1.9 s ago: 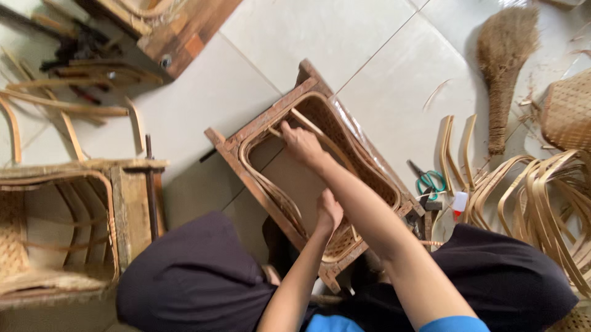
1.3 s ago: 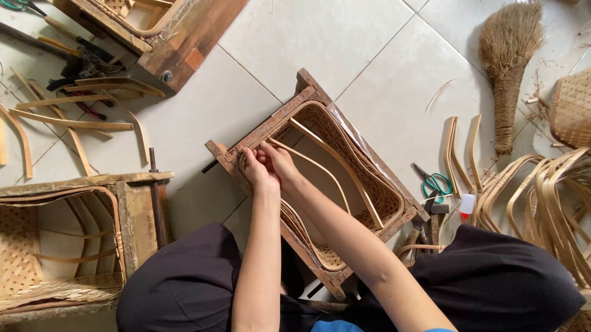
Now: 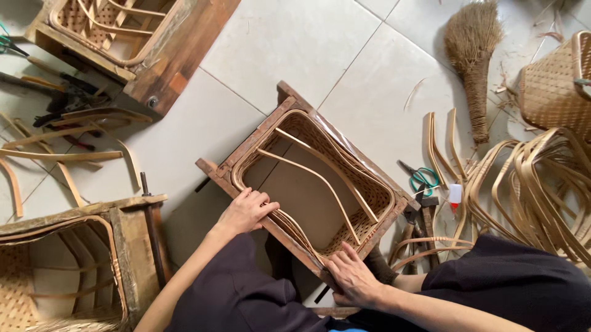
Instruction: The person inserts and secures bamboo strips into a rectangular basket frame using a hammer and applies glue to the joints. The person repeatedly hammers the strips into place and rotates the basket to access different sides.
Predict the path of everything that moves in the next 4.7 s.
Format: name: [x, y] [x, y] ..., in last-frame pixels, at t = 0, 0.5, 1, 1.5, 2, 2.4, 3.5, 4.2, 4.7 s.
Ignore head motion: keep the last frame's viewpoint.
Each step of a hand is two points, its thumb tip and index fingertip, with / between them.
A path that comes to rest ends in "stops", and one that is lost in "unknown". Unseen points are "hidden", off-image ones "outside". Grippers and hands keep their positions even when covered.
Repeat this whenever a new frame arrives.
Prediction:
wooden mold frame holding a woven basket: [309, 189] [319, 142] [315, 143] [320, 163] stops
hammer with wooden handle: [428, 221] [428, 221] [428, 221] [428, 221] [428, 221] [428, 216] [477, 181] [414, 223] [443, 202]
left hand: [261, 225]/[277, 204] [295, 203]/[301, 175] [313, 210]/[331, 173] [336, 230]/[349, 194] [336, 231]/[345, 197] stops
right hand: [336, 294]/[326, 258] [384, 208]/[370, 194] [373, 199]/[379, 198] [389, 211]/[395, 208] [392, 208]/[394, 205] [426, 186]/[429, 189] [472, 179]/[479, 172] [412, 231]/[407, 206] [429, 203]/[445, 194]

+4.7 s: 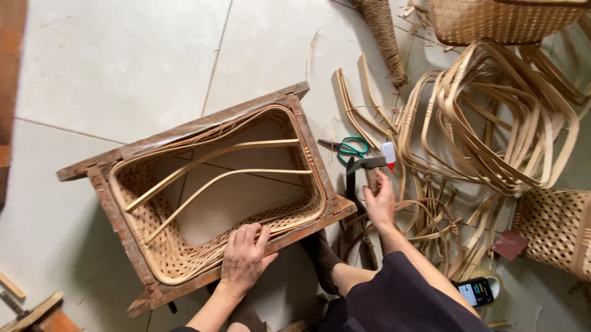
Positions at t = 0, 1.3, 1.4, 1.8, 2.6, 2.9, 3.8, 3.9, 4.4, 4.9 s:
hammer with wooden handle: [373, 180] [363, 190] stops
short curved bamboo strip: [346, 109] [353, 119] [347, 123] [401, 102] [348, 215] [304, 186] [284, 182] stops
left hand: [273, 257]/[266, 226] [268, 254]/[262, 224] [268, 254]/[261, 224] [275, 256]/[267, 226] [276, 250]/[268, 225] [274, 249]/[268, 228] [235, 144]/[225, 130] [233, 136]/[225, 124] [232, 130]/[225, 126] [228, 132]/[222, 124]
right hand: [362, 181]/[376, 164] [373, 143]/[375, 140] [375, 142]/[376, 141] [435, 86]/[429, 83] [311, 155]/[299, 158] [289, 123]/[279, 128] [248, 115]/[252, 127] [242, 113]/[251, 125] [248, 123]/[256, 130] [238, 125]/[245, 124]

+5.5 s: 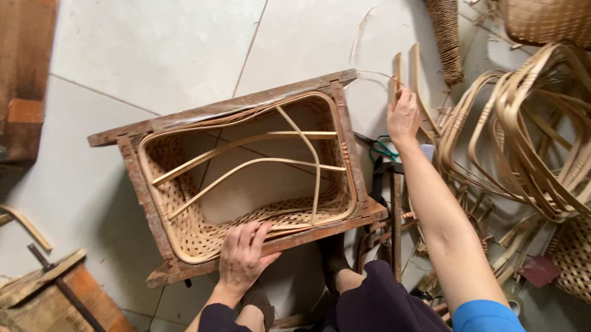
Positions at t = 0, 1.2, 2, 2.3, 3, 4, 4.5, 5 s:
wooden mold frame holding a woven basket: [247, 175] [255, 176] [249, 175] [251, 176] [250, 178] [263, 169] stops
long bent bamboo strip: [254, 160] [254, 160] [254, 160] [254, 160] [254, 160] [254, 160] [243, 171] [401, 58]
short curved bamboo strip: [397, 92] [301, 178] [295, 181] [297, 180] [283, 162] stops
left hand: [277, 255]/[266, 225] [279, 251]/[269, 224] [275, 185]/[259, 163] [244, 122]/[239, 113] [237, 192]/[231, 169] [257, 251]/[247, 226] [260, 252]/[251, 227] [268, 255]/[250, 224]
right hand: [387, 96]/[398, 83] [285, 113]/[274, 112] [273, 115]/[274, 123] [271, 124]/[274, 128] [260, 210]/[248, 184] [256, 233]/[253, 211] [163, 231]/[197, 215] [293, 2]/[314, 21]

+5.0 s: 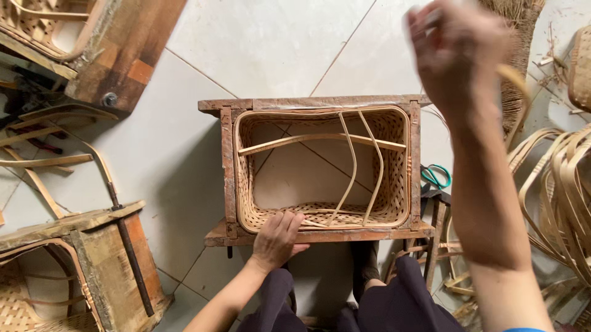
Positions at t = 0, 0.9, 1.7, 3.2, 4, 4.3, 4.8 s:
wooden mold frame holding a woven basket: [321, 171] [325, 170] [325, 171] [321, 173] [291, 183] [291, 183] [323, 184]
long bent bamboo strip: [517, 83] [432, 49] stops
short curved bamboo strip: [459, 133] [459, 133] [459, 133] [459, 133] [459, 133] [458, 118] [475, 133]
left hand: [307, 247]/[301, 213] [295, 231]/[297, 219] [297, 242]/[298, 223] [292, 254]/[296, 228] [289, 264]/[290, 242] [291, 261]/[289, 240] [298, 265]/[296, 246]
right hand: [422, 26]/[428, 45] [233, 180]/[250, 182] [235, 187]/[245, 190] [321, 248]/[309, 229] [362, 203]/[351, 195] [464, 109]/[472, 101] [466, 108]/[471, 102]

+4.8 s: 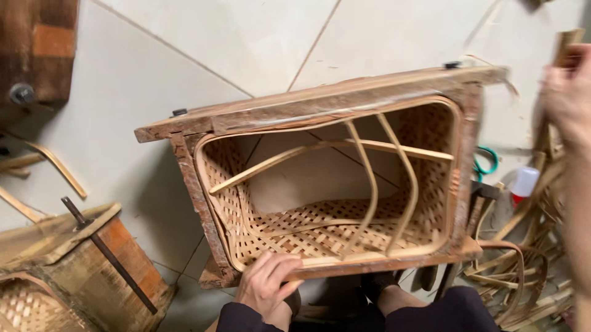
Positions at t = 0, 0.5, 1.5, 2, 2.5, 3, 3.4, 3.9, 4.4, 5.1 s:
wooden mold frame holding a woven basket: [328, 180] [342, 185] [331, 178] [329, 179] [329, 179] [329, 176] [325, 180] [320, 185] [320, 186] [307, 181]
short curved bamboo strip: [549, 101] [477, 135] [325, 204] [338, 203] [336, 202] [341, 200] [343, 201] [346, 200] [345, 195] [339, 191]
left hand: [298, 281]/[295, 262] [304, 279]/[300, 267] [299, 279]/[296, 264] [302, 278]/[297, 264] [302, 279]/[296, 265] [302, 277]/[296, 264] [301, 279]/[295, 264] [311, 115]/[308, 102] [307, 118]/[299, 120] [295, 278]/[297, 253]

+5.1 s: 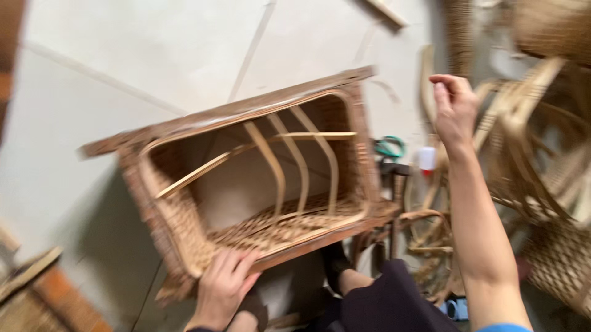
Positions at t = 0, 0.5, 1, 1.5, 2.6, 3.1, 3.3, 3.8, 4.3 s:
wooden mold frame holding a woven basket: [254, 183] [269, 185] [269, 184] [268, 182] [268, 181] [272, 176] [261, 179] [250, 180] [270, 177]
hammer with wooden handle: [397, 187] [397, 187] [397, 187] [397, 187] [397, 187] [397, 187] [397, 187] [401, 196] [401, 155]
short curved bamboo strip: [426, 88] [424, 79] [526, 55] [240, 209] [251, 187] [244, 189] stops
left hand: [257, 277]/[255, 250] [197, 181]/[196, 161] [189, 139]/[194, 129] [191, 137]/[191, 132] [188, 139]/[180, 130] [188, 218]/[143, 193] [183, 217]/[139, 192] [178, 221]/[145, 199] [186, 217]/[149, 197]
right hand: [432, 86]/[428, 79] [424, 96]/[431, 93] [520, 34]/[495, 33] [208, 127]/[206, 138] [220, 159]/[225, 142] [245, 201]/[232, 188] [321, 162]/[314, 150] [389, 192]/[405, 181] [385, 164]/[387, 148]

